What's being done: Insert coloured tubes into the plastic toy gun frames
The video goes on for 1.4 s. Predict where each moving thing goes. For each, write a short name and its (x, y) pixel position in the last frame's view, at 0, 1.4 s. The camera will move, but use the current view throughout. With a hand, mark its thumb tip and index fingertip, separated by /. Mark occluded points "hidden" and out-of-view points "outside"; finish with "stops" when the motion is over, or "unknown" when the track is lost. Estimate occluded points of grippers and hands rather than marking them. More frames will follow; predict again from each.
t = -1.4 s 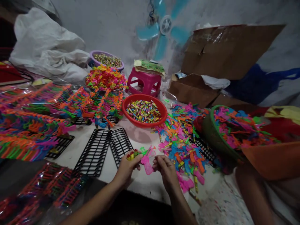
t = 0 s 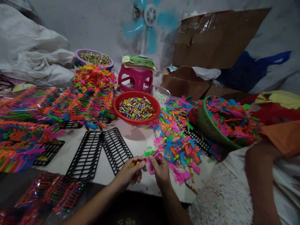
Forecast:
left hand: (145, 161)/(146, 161) (135, 162)/(139, 162)
right hand: (150, 155)/(152, 163) (142, 118)/(143, 116)

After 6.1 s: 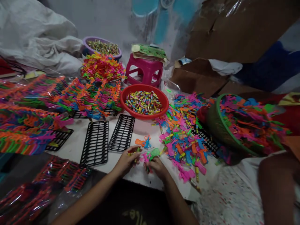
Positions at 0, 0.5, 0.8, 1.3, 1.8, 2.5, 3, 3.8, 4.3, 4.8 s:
green toy gun with pink part: (150, 156) (146, 148) (149, 150) (147, 150) (145, 154) (152, 151) (152, 151) (152, 155) (150, 162) (152, 164)
handful of coloured tubes: (135, 152) (135, 154) (135, 161) (134, 163) (133, 168) (139, 164) (139, 165) (135, 169) (134, 171) (134, 171)
left hand: (141, 153)/(141, 148) (142, 150)/(138, 145) (143, 153)/(143, 148) (143, 153)/(141, 154) (142, 154)/(141, 154) (149, 159)/(148, 155) (150, 162)/(148, 163) (148, 166)/(146, 169) (146, 170)/(147, 173) (145, 175)/(146, 172)
right hand: (146, 161)/(145, 168) (146, 157)/(143, 154) (151, 153)/(149, 159) (149, 161)/(150, 152) (144, 163)/(145, 148) (154, 153)/(153, 159) (152, 154)/(147, 158) (150, 158)/(144, 156) (150, 166)/(143, 162) (150, 165)/(150, 165)

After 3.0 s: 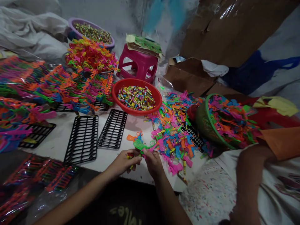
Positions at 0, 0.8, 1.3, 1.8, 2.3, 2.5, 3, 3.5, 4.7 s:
green toy gun with pink part: (144, 147) (144, 151) (142, 158) (143, 160) hidden hidden hidden hidden hidden
orange toy gun with blue part: (134, 138) (134, 138) (134, 138) (134, 138) (134, 138) (134, 138) (138, 152) (143, 148) (141, 148)
handful of coloured tubes: (131, 161) (126, 165) (125, 167) (125, 167) (124, 156) (126, 158) (124, 153) (126, 157) (123, 155)
left hand: (142, 158)/(140, 158) (140, 161)/(137, 164) (138, 165)/(139, 168) (136, 171)/(137, 168) (132, 157)/(129, 147) (133, 154)/(131, 149) (132, 145)/(132, 146) (133, 148)/(135, 151) (132, 148)/(132, 148)
right hand: (144, 150)/(139, 153) (142, 154)/(135, 152) (141, 162)/(134, 157) (142, 161)/(142, 161) (173, 134)/(177, 134) (144, 137)/(147, 138) (139, 156)/(138, 154) (142, 150)/(141, 150) (144, 147)/(146, 143)

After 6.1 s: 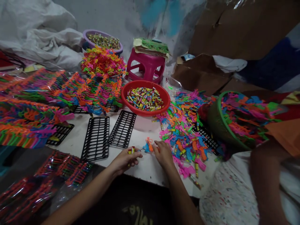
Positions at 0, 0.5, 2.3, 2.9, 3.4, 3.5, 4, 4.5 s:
orange toy gun with pink part: hidden hidden (245, 103) (145, 142) (149, 155) (153, 147) (152, 143) (150, 145)
handful of coloured tubes: (132, 151) (135, 151) (135, 148) (132, 150) (133, 148) (130, 146) (136, 156) (137, 154)
left hand: (142, 152)/(139, 152) (145, 150)/(145, 149) (141, 146)/(141, 145) (142, 144)/(142, 146) (142, 147)/(141, 150) (139, 144)/(140, 147) (147, 152)/(147, 148) (146, 153)/(145, 149)
right hand: (152, 146)/(151, 145) (152, 144)/(152, 149) (240, 105)/(244, 106) (147, 141)/(147, 140) (147, 151)/(147, 155) (153, 144)/(152, 147) (152, 143)/(152, 145) (152, 146)/(151, 146)

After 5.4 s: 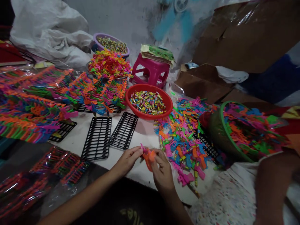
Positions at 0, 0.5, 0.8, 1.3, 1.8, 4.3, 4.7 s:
orange toy gun with pink part: (148, 156) (143, 152) (146, 150) (144, 152) (143, 158) (153, 145) (153, 145)
handful of coloured tubes: hidden hidden (134, 156) (130, 152) (132, 153) (140, 150) (141, 150)
left hand: (144, 150)/(148, 152) (143, 149)/(149, 157) (148, 156)/(149, 158) (142, 154)/(141, 156) (142, 159)/(142, 162) (145, 148)/(145, 145) (146, 149)/(147, 145)
right hand: (148, 156)/(142, 150) (150, 151)/(150, 154) (153, 148)/(153, 155) (154, 158)/(152, 147) (154, 163)/(149, 155) (231, 135)/(230, 137) (252, 122)/(252, 124)

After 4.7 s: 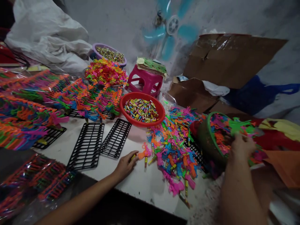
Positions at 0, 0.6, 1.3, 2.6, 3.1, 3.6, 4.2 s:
orange toy gun with pink part: (144, 153) hidden hidden (151, 151) hidden hidden hidden
all-green toy gun: (240, 126) (139, 150) (149, 156) hidden hidden hidden hidden
bunch of colourful toy gun frames: hidden hidden hidden hidden hidden (172, 138) (136, 155)
handful of coloured tubes: (133, 158) (125, 151) (138, 157) hidden hidden hidden hidden
left hand: (138, 157)/(139, 153) (132, 150)/(132, 148) (141, 159)/(142, 156) (153, 166)/(153, 151) (158, 162)/(160, 149) (144, 146)/(145, 143) (135, 153)/(131, 145)
right hand: (233, 132)/(232, 133) (144, 156)/(144, 159) (148, 153)/(145, 155) (215, 137)/(219, 139) (213, 137)/(220, 138) (171, 125)/(164, 125) (147, 145)/(144, 144)

